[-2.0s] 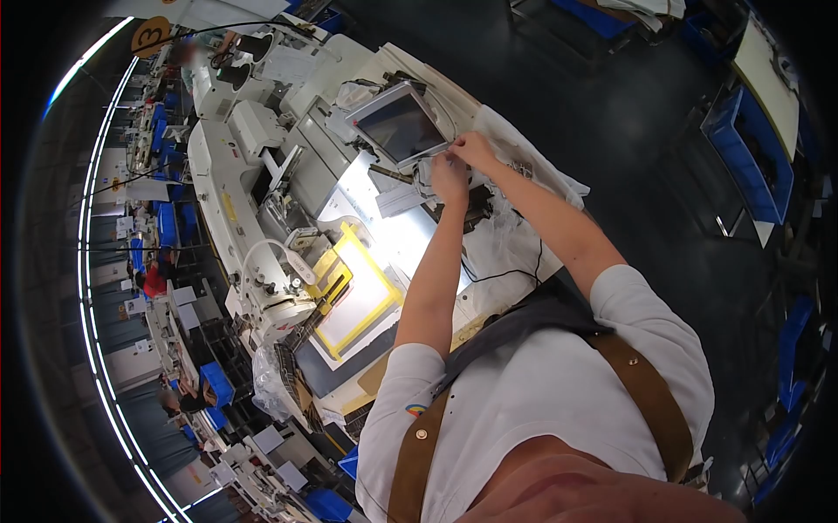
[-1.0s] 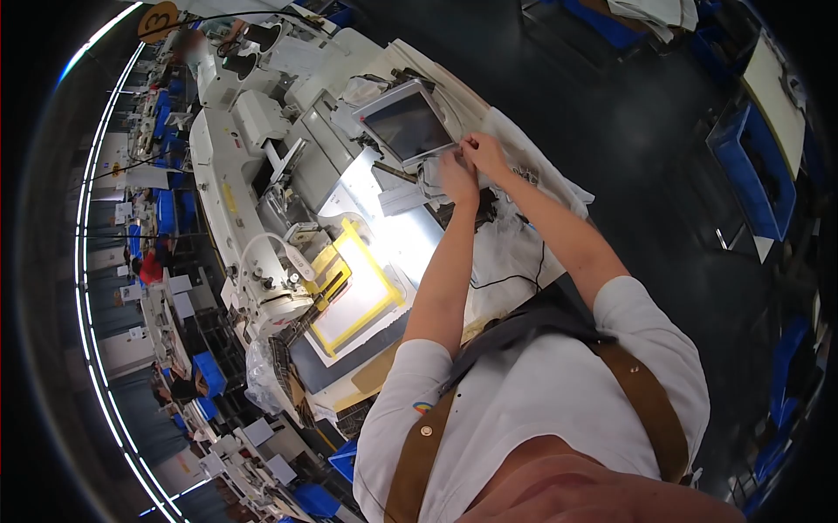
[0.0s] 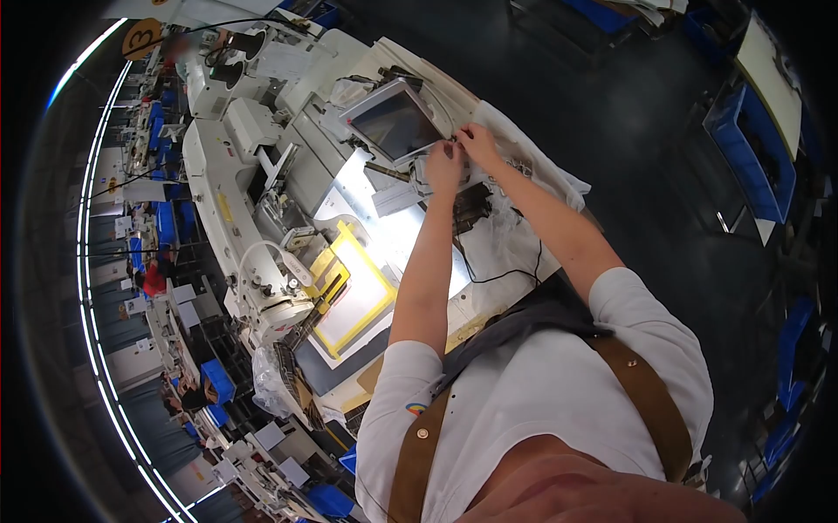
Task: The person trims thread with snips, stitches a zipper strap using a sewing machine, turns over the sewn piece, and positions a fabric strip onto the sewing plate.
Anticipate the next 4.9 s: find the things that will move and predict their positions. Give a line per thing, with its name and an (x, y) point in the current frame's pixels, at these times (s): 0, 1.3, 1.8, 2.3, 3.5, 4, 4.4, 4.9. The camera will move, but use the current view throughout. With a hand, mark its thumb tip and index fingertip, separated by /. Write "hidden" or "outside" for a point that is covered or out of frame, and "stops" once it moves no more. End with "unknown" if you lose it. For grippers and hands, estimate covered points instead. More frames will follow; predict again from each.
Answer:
thin black cable: (536, 272) (534, 273) (536, 271) (536, 269) (537, 268) (538, 266) (539, 261) (517, 239)
left hand: (457, 145)/(451, 146) (452, 146)/(447, 145) (453, 148)/(450, 142) (458, 146)/(452, 144) (459, 149)/(461, 155) (455, 141)/(462, 149) (459, 144)/(464, 152) (493, 240)/(494, 230)
right hand: (456, 131)/(457, 131) (457, 143)/(458, 140) (460, 141)/(460, 138) (460, 143)/(462, 141) (463, 150)/(466, 153) (461, 152)/(465, 155) (463, 152)/(466, 153) (498, 170)/(495, 161)

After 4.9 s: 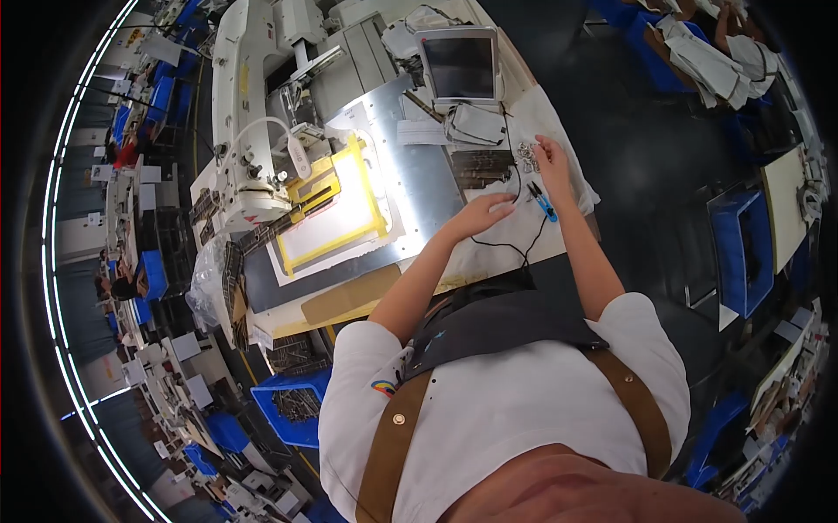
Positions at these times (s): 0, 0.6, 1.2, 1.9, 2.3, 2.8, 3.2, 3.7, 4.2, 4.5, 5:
left hand: (508, 203)/(508, 196) (309, 305)/(290, 303) (296, 303)/(277, 298) (292, 309)/(276, 303) (293, 314)/(279, 308) (295, 311)/(279, 308) (293, 311)/(276, 309) (294, 319)/(278, 308) (288, 251)/(277, 239) (295, 218)/(287, 209) (296, 221)/(290, 212)
right hand: (534, 146)/(533, 138) (453, 301)/(454, 307) (403, 275)/(410, 270) (402, 283)/(408, 273) (390, 315)/(387, 299) (375, 345)/(376, 339) (368, 275)/(384, 277) (377, 274)/(389, 281) (367, 288)/(377, 292) stops

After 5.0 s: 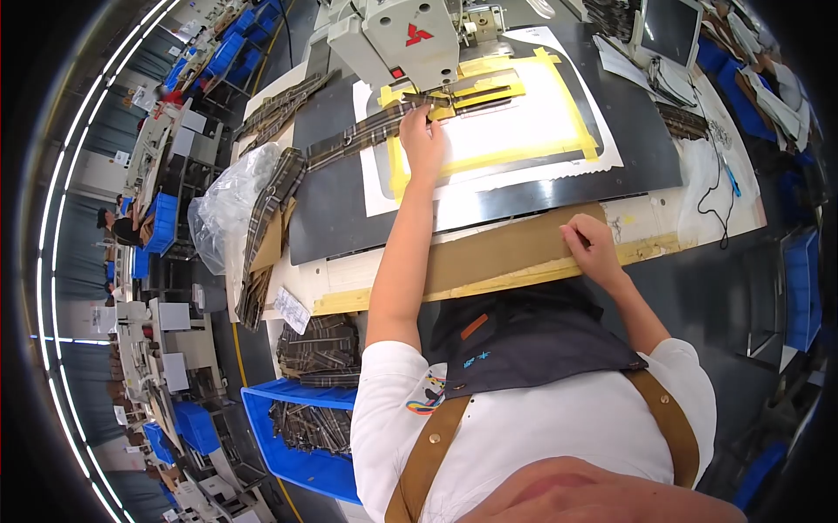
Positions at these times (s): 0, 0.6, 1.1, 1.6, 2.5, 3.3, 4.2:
left hand: (434, 123)/(428, 107) (451, 132)/(449, 105) (443, 121)/(446, 107) (444, 120)/(453, 104) (451, 123)/(455, 107) (445, 116)/(444, 109) (453, 122)/(455, 102)
right hand: (562, 228)/(570, 237) (450, 106)/(464, 88) (476, 97)/(475, 95) (484, 91)/(483, 93) (492, 90)/(475, 93) (487, 93)/(474, 95) (485, 93)/(474, 95)

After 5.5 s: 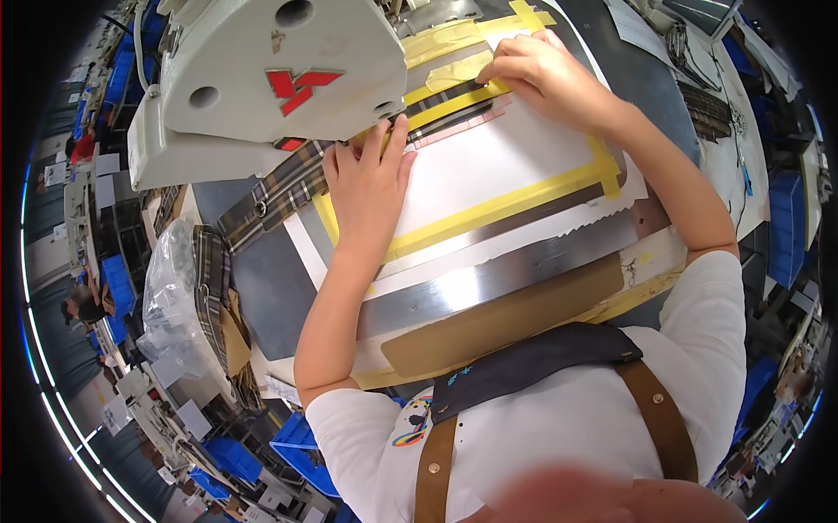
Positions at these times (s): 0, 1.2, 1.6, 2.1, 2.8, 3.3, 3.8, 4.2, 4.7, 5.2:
left hand: (408, 156)/(402, 121) (403, 155)/(400, 122) (402, 155)/(399, 122) (402, 157)/(400, 122) (375, 163)/(390, 128) (375, 165)/(392, 129) (394, 163)/(404, 130) (396, 160)/(400, 122) (396, 159)/(402, 122) (377, 161)/(386, 135)
right hand: (506, 77)/(490, 77) (533, 103)/(500, 104) (503, 108)/(470, 94) (481, 109)/(443, 100) (479, 124)/(444, 102) (474, 122)/(447, 102) (460, 124)/(419, 112) (447, 127)/(418, 112) stops

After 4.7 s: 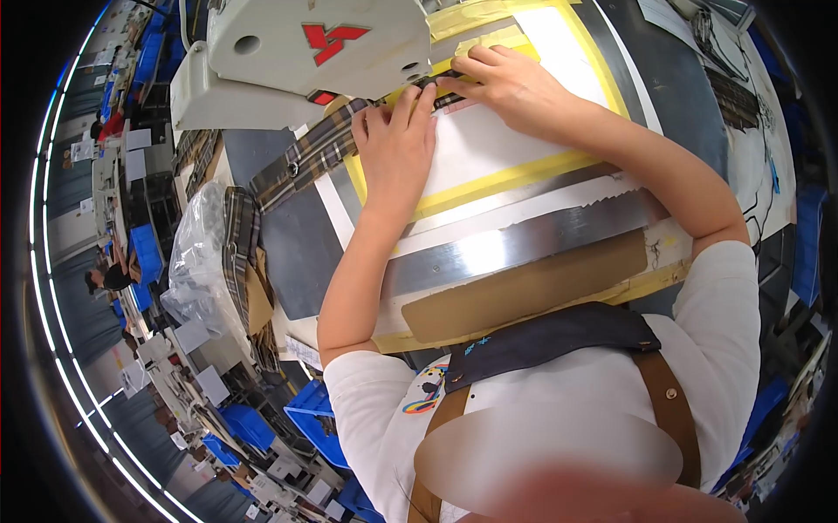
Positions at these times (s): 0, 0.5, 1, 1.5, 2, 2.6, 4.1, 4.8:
left hand: (425, 124)/(432, 89) (407, 124)/(415, 100) (417, 122)/(428, 89) (438, 123)/(430, 89) stops
right hand: (477, 96)/(444, 82) (475, 97)/(448, 81) (475, 97)/(449, 84) (489, 88)/(448, 77) (490, 102)/(466, 77) (505, 98)/(483, 72) (511, 97)/(467, 79) (509, 97)/(466, 81)

